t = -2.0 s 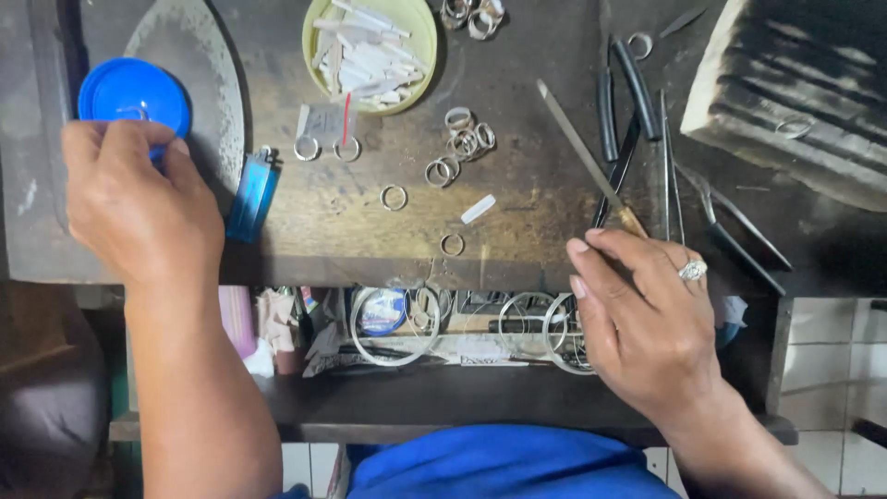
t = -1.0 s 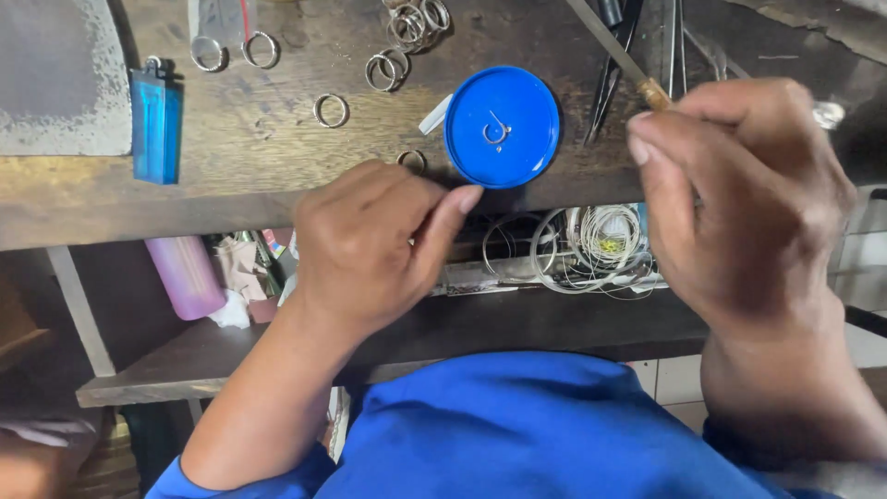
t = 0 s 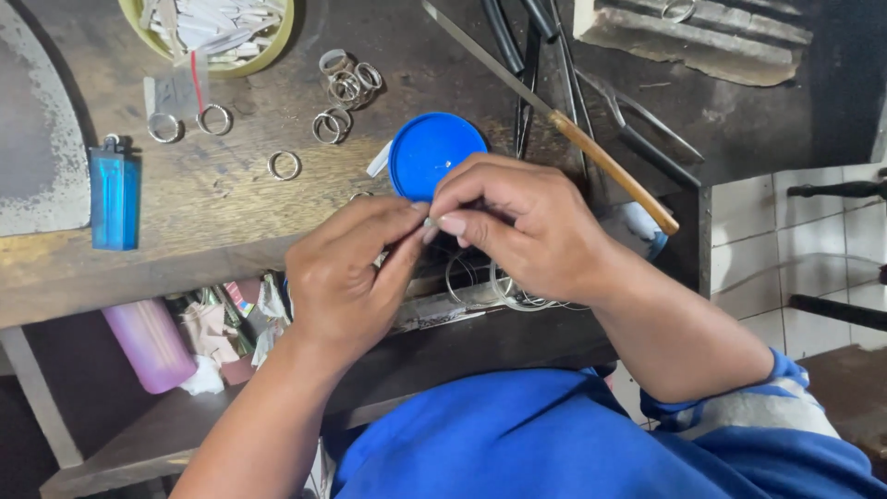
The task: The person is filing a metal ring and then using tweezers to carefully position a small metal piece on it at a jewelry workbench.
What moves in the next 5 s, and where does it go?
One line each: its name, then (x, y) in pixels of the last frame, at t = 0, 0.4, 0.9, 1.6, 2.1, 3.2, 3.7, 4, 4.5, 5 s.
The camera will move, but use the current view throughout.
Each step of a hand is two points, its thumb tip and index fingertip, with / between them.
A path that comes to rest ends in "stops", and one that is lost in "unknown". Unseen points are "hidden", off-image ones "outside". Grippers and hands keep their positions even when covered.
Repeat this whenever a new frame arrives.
metal file with wooden handle: (554, 119) (554, 119) (554, 119) (554, 119) (554, 119) (554, 119) (554, 119) (520, 114) (528, 114) (528, 114)
small open silver ring: (431, 222) (383, 184) (385, 209) (367, 222) (381, 221) (326, 186) (356, 196) (352, 194) (357, 200) (365, 202)
long dark tweezers: (528, 83) (528, 83) (528, 83) (528, 83) (530, 95) (587, 104) (579, 191) (553, 179) (503, 191) (518, 189)
left hand: (427, 224)/(424, 217) (389, 189)/(382, 178) (394, 209)/(389, 198) (384, 219)/(375, 211) (390, 219)/(382, 216) (345, 195)/(326, 186) (371, 205)/(359, 193) (369, 203)/(358, 191) (375, 207)/(367, 200) (381, 210)/(374, 202)
right hand: (444, 215)/(434, 218) (542, 106)/(512, 97) (512, 46)/(549, 56) (525, 44)/(532, 45) (547, 59)/(548, 24) (638, 125)/(639, 126) (544, 202)/(561, 173) (531, 183)/(546, 166) (473, 191)/(487, 181) (479, 199)/(500, 183)

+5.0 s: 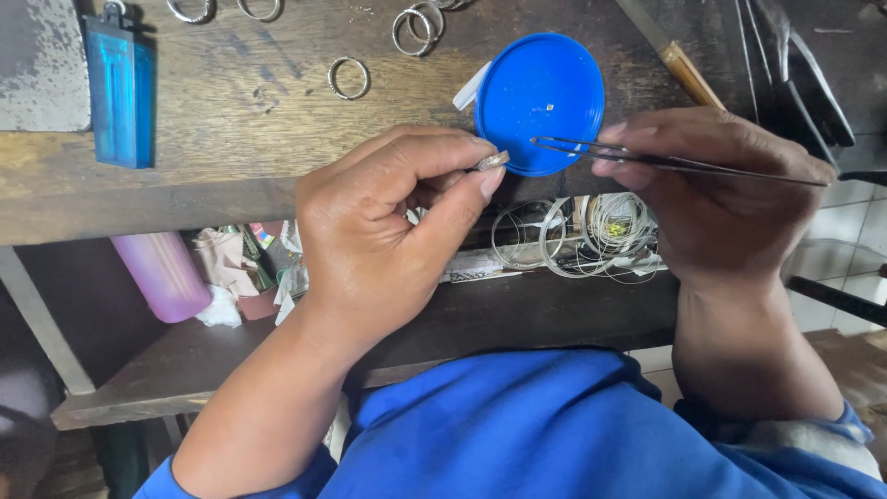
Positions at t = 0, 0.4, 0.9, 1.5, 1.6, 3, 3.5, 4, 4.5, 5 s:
small open silver ring: (493, 161) (505, 181) (512, 192) (512, 192) (512, 191) (497, 164) (495, 163) (495, 163) (503, 170) (511, 193)
long dark tweezers: (679, 162) (755, 176) (726, 200) (718, 193) (723, 192) (681, 119) (636, 173) (672, 138) (704, 164) (724, 209)
tiny metal piece: (535, 140) (556, 175) (527, 201) (527, 201) (529, 201) (524, 107) (528, 88) (529, 95) (536, 133) (526, 200)
left hand: (494, 167)/(488, 156) (503, 186)/(505, 169) (505, 193)/(509, 180) (509, 193)/(510, 180) (510, 194)/(510, 181) (494, 167)/(493, 159) (494, 164)/(489, 154) (495, 164)/(493, 154) (496, 172)/(495, 160) (505, 194)/(508, 180)
right hand: (593, 161)/(630, 145) (689, 198)/(724, 159) (646, 224)/(674, 184) (635, 219)/(661, 178) (639, 219)/(666, 174) (607, 111)/(624, 97) (580, 152)/(604, 141) (606, 114)/(625, 104) (631, 163)/(658, 137) (635, 221)/(656, 194)

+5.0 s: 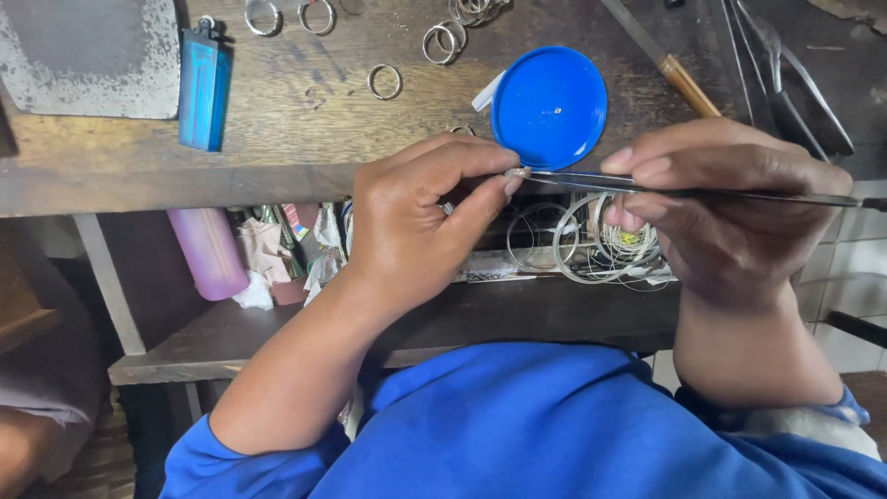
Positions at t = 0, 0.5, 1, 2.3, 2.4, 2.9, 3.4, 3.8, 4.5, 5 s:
small open silver ring: (517, 172) (518, 173) (513, 164) (501, 152) (509, 159) (520, 169) stops
long dark tweezers: (707, 191) (689, 187) (694, 181) (691, 172) (694, 174) (698, 187) (693, 186) stops
tiny metal piece: (527, 172) (527, 173) (522, 163) (509, 146) (517, 153) (527, 162) stops
left hand: (512, 173)/(515, 161) (513, 175)/(513, 163) (509, 165)/(510, 157) (499, 157)/(499, 148) (507, 163)/(506, 154) (514, 171)/(513, 163) stops
right hand: (627, 200)/(644, 175) (620, 200)/(642, 174) (633, 191)/(652, 161) (608, 171)/(633, 164) (627, 172)/(658, 163) (621, 187)/(647, 169) stops

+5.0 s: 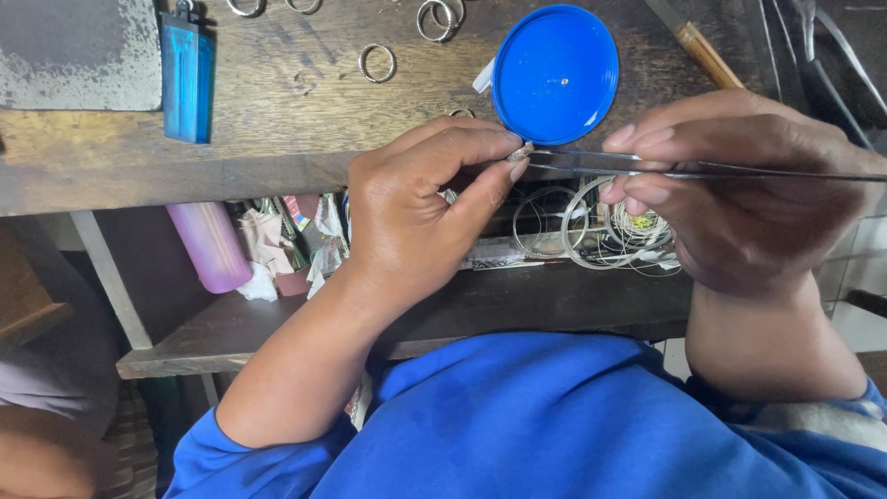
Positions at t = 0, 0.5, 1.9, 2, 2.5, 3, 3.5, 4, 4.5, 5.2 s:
small open silver ring: (521, 152) (515, 151) (519, 148) (518, 148) (520, 146) (519, 143) (518, 142) (516, 138) (513, 136) (508, 131)
long dark tweezers: (710, 169) (742, 108) (704, 161) (703, 157) (702, 151) (700, 128) (702, 124) (726, 100) (714, 89) (703, 94)
left hand: (518, 156)/(515, 148) (514, 164)/(514, 151) (518, 153)/(514, 146) (515, 153)/(513, 145) (518, 152)/(515, 147) (519, 147)/(518, 139) (521, 146)/(514, 140) (514, 143)/(513, 137) (512, 140)/(508, 131) (506, 135)/(506, 120)
right hand: (627, 173)/(658, 150) (695, 126)/(674, 91) (630, 167)/(652, 142) (629, 164)/(652, 138) (632, 156)/(653, 131) (643, 145)/(641, 121) (647, 137)/(636, 115) (660, 92)/(672, 81) (652, 72)/(667, 70) (636, 79)/(653, 74)

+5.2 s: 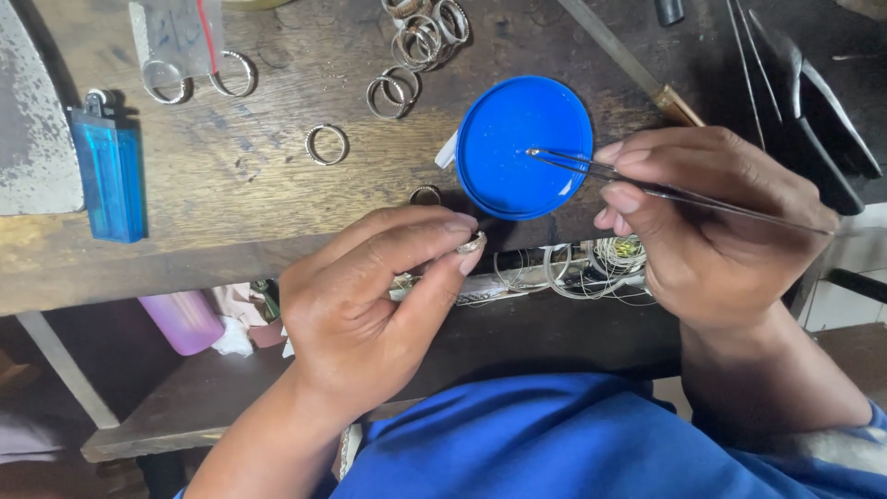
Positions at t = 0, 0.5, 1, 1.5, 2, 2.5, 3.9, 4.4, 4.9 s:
long dark tweezers: (682, 194) (697, 176) (650, 220) (676, 187) (674, 186) (671, 181) (662, 234) stops
tiny metal piece: (534, 151) (534, 151) (530, 140) (520, 141) (522, 140) (522, 149) (486, 237) (484, 231) (498, 204)
right hand: (609, 172)/(628, 165) (634, 158)/(652, 151) (583, 192)/(608, 189) (612, 162)/(632, 155) (607, 161)/(628, 153) (604, 162)/(622, 153) (603, 241)/(615, 222) (596, 238)/(608, 218) (597, 234)/(615, 214)

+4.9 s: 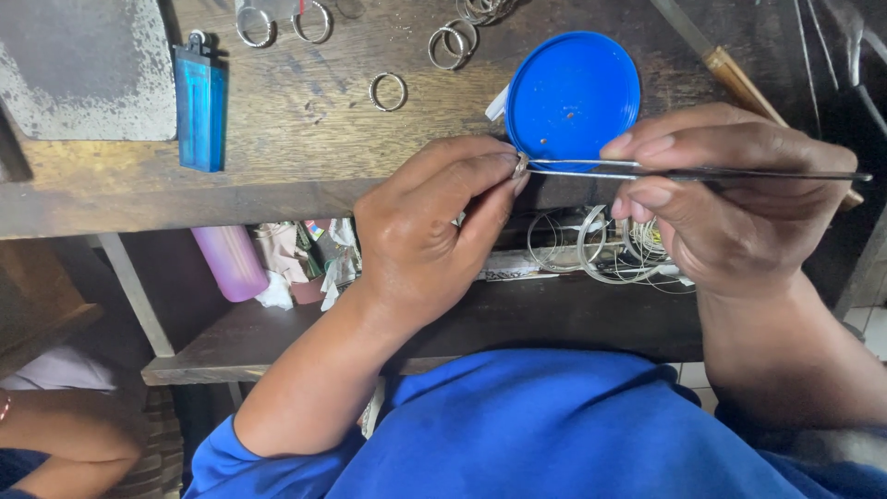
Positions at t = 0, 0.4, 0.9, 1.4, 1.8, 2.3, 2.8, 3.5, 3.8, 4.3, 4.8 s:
long dark tweezers: (700, 172) (689, 165) (709, 160) (702, 174) (698, 175) (701, 176) (698, 179) (701, 176) (705, 176) (730, 140) (714, 143)
tiny metal piece: (543, 139) (541, 140) (544, 147) (525, 171) (526, 171) (526, 170) (526, 170) (527, 169) (529, 170) hidden hidden
right hand: (636, 177)/(656, 156) (619, 146)/(638, 148) (637, 159)/(663, 143) (643, 184)/(654, 165) (634, 185)/(647, 165) (635, 193)/(650, 166) (631, 197)/(648, 169) (634, 191)/(653, 164) (640, 189)/(655, 162) (674, 150)/(665, 122) (665, 159)/(675, 124)

